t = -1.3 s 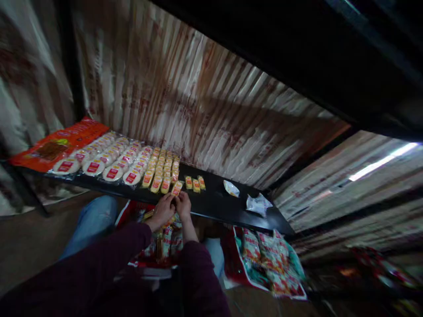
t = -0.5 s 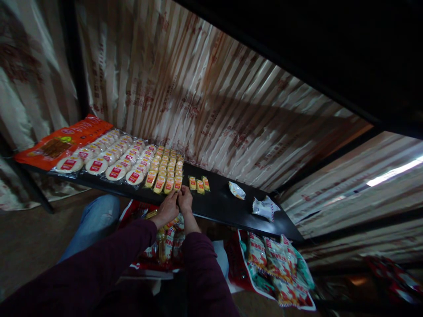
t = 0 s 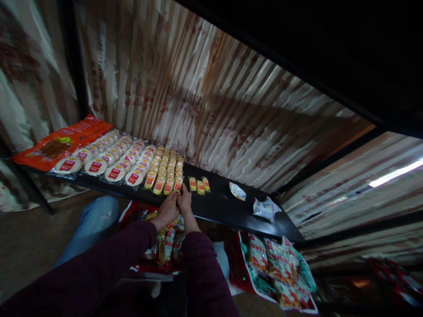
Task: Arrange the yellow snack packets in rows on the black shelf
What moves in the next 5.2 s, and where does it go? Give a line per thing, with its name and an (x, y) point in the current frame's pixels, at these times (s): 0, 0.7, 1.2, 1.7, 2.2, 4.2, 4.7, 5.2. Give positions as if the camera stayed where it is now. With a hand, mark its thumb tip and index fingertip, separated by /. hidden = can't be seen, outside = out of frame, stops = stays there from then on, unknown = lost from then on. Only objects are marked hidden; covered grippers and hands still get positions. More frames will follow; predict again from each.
left hand: (175, 208)/(178, 193) (174, 206)/(179, 193) (174, 206)/(179, 197) (173, 205)/(178, 197) (153, 214)/(161, 198) unknown
right hand: (179, 192)/(181, 184) (180, 191)/(181, 183) (189, 183)/(185, 179) (186, 181)/(182, 178) (171, 198)/(168, 191) (162, 232)/(165, 233) unknown

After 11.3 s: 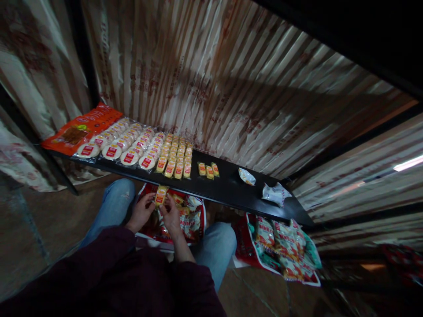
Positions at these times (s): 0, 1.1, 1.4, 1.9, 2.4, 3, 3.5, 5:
yellow snack packet with red label: (161, 196) (158, 170) stops
left hand: (155, 203)/(156, 196) (155, 177)/(155, 169) (156, 176)/(156, 169) (157, 177)/(159, 168) (157, 177)/(159, 168) (158, 176)/(160, 168) (155, 178)/(158, 172) unknown
right hand: (161, 206)/(164, 195) (161, 179)/(161, 175) (162, 181)/(161, 174) (164, 183)/(162, 173) (172, 183)/(173, 170) (168, 184)/(169, 172) (168, 187)/(170, 174) (155, 224)/(152, 220)

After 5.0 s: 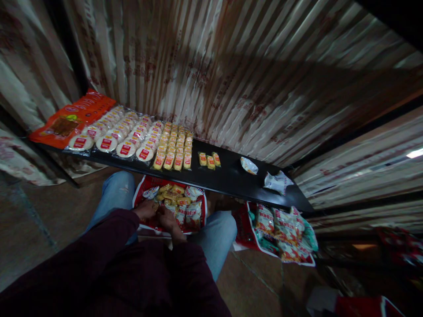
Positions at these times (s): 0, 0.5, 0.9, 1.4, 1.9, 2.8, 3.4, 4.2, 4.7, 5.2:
right hand: (157, 215)/(154, 211) (167, 204)/(167, 198) (167, 204)/(168, 197) (167, 202)/(165, 198) (168, 201)/(167, 204) (165, 206)/(167, 205) (165, 205)/(164, 200) (163, 206)/(163, 203) unknown

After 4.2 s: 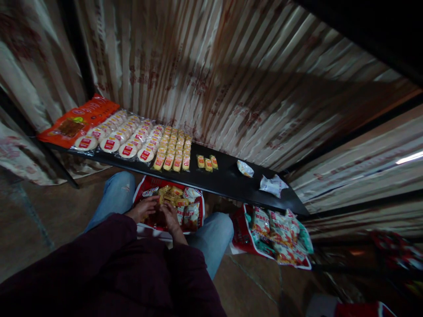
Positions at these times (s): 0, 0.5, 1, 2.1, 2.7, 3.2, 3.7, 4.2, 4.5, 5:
yellow snack packet with red label: (161, 200) (161, 199) (165, 194) (169, 166) stops
left hand: (159, 204)/(160, 198) (161, 205)/(158, 201) (161, 202)/(161, 197) (164, 175)/(167, 167) (164, 174)/(167, 164) (164, 174)/(167, 162) (164, 173)/(167, 161) stops

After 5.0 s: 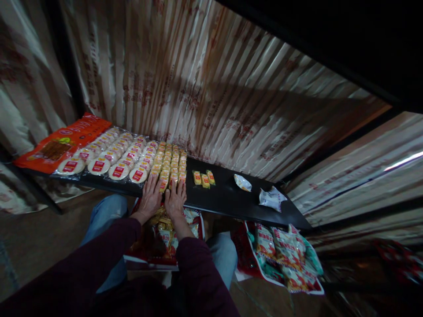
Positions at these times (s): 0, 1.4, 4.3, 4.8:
left hand: (160, 193)/(162, 180) (158, 194)/(161, 182) (141, 236)/(145, 235) unknown
right hand: (169, 191)/(174, 180) (165, 189)/(170, 179) (147, 246)/(140, 244) (150, 245)/(149, 242)

